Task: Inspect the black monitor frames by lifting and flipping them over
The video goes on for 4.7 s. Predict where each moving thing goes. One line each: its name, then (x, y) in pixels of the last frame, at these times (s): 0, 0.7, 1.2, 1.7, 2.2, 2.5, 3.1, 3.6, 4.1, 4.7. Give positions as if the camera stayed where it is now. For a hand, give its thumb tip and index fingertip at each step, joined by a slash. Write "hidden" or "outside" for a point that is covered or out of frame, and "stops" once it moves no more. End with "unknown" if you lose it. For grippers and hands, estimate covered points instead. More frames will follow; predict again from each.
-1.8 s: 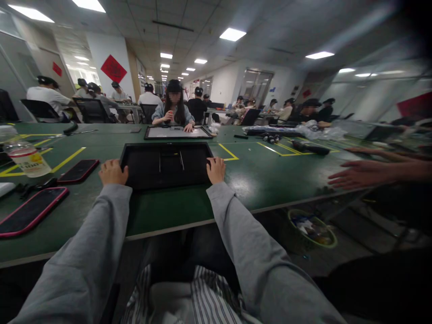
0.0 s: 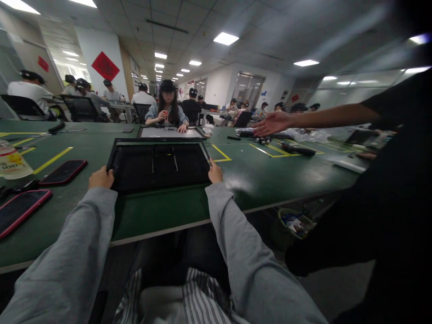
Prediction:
black monitor bezel frame: (162, 163) (161, 164) (162, 164) (169, 164) (223, 158) (225, 158) (169, 165) (165, 166) (165, 146) (165, 157)
black monitor back cover: (162, 167) (162, 165) (162, 166) (169, 166) (224, 160) (225, 160) (169, 166) stops
left hand: (112, 172)/(108, 170) (113, 173)/(109, 173) (115, 174)/(110, 174) (135, 172)/(131, 172) (206, 172)/(201, 170) (206, 172)/(202, 169) (119, 175)/(115, 171) (116, 178)/(110, 174) (104, 164)/(99, 155) (110, 168)/(110, 161)
right hand: (212, 168)/(211, 159) (209, 168)/(210, 161) (209, 168)/(209, 161) (215, 165)/(217, 159) (215, 164)/(213, 160) (215, 165)/(213, 161) (219, 167)/(220, 161) (211, 171)/(211, 164) (221, 162)/(222, 151) (216, 166)/(216, 155)

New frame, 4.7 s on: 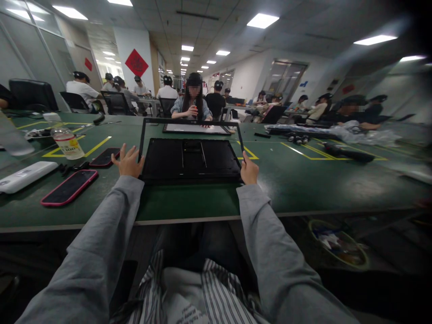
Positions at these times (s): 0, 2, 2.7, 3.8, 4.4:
black monitor bezel frame: (192, 149) (258, 160) (203, 157) (191, 158) (189, 151)
black monitor back cover: (193, 159) (258, 162) (202, 159) (191, 160) (190, 159)
left hand: (144, 156)/(144, 150) (223, 170)/(215, 163) (164, 162)/(161, 157) (146, 167)/(144, 161) (144, 159)/(143, 150)
right hand: (244, 163)/(244, 152) (251, 168)/(250, 165) (249, 165)/(248, 159) (238, 167)/(237, 159) (240, 164)/(240, 155)

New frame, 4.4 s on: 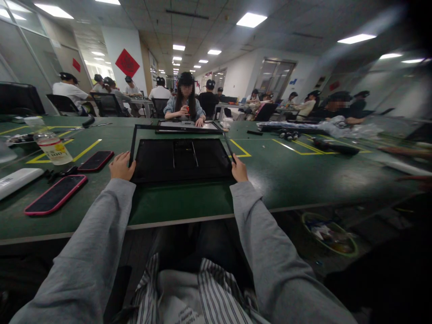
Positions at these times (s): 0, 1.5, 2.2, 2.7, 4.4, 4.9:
black monitor bezel frame: (182, 151) (184, 157) (184, 157) (184, 158) (248, 164) (195, 160)
black monitor back cover: (183, 159) (184, 159) (184, 159) (184, 160) (248, 165) (195, 162)
left hand: (135, 161)/(134, 152) (138, 166)/(136, 163) (137, 167)/(136, 160) (139, 167)/(136, 163) (142, 166)/(143, 165) (150, 163)/(146, 162)
right hand: (233, 162)/(233, 153) (232, 165)/(231, 157) (233, 166)/(231, 158) (232, 167)/(231, 159) (299, 181)/(299, 170) (244, 172)/(246, 163)

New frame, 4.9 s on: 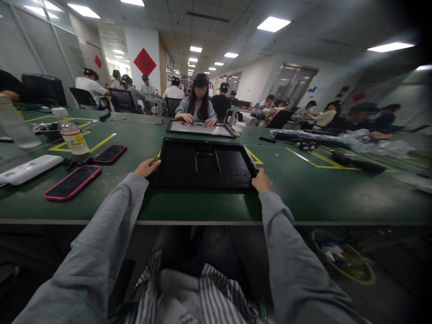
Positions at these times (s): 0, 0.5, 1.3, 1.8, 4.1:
black monitor bezel frame: (205, 162) (197, 161) (204, 133) (198, 155) (195, 161)
black monitor back cover: (205, 164) (197, 163) stops
left hand: (161, 161)/(157, 159) (152, 164)/(151, 159) (143, 149)/(130, 132) (151, 159)/(152, 151) (153, 162)/(149, 160)
right hand: (255, 179)/(258, 171) (247, 174)/(248, 168) (266, 165)/(278, 150) (250, 171)/(252, 161) (247, 172)/(246, 165)

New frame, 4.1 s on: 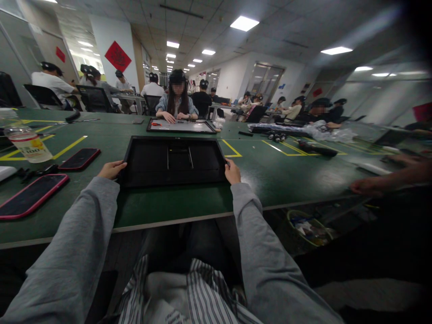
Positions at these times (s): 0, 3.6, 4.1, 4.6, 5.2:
black monitor bezel frame: (175, 159) (248, 156) (247, 155) (231, 152) (197, 159)
black monitor back cover: (176, 161) (248, 161) (247, 160) (232, 156) (192, 164)
right hand: (227, 166)/(225, 159) (205, 166)/(198, 167) (208, 165)/(201, 166) (211, 166)/(203, 168) (252, 168)/(253, 162)

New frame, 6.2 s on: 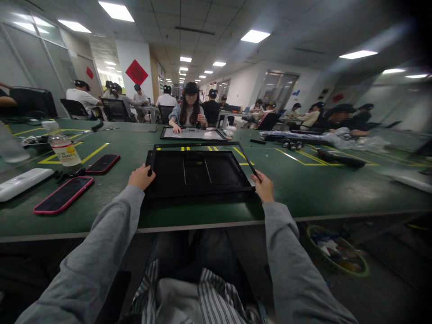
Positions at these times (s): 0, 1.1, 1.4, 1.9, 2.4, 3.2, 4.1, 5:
black monitor bezel frame: (200, 167) (188, 166) (188, 167) (187, 168) (193, 140) (187, 168) (194, 164) (228, 161)
black monitor back cover: (196, 175) (188, 168) (188, 169) (188, 170) (188, 170) (188, 170) (188, 170) (228, 166)
left hand: (154, 173)/(151, 168) (141, 170)/(141, 165) (141, 171)/(139, 166) (139, 171)/(138, 167) (126, 158)/(113, 145) (139, 171)/(137, 170) (150, 167)/(148, 161) unknown
right hand: (254, 176)/(253, 171) (236, 175)/(236, 169) (236, 176)/(236, 170) (238, 178)/(237, 171) (257, 171)/(270, 158) (237, 179)/(236, 170) (244, 173)/(244, 166) (209, 180)/(200, 181)

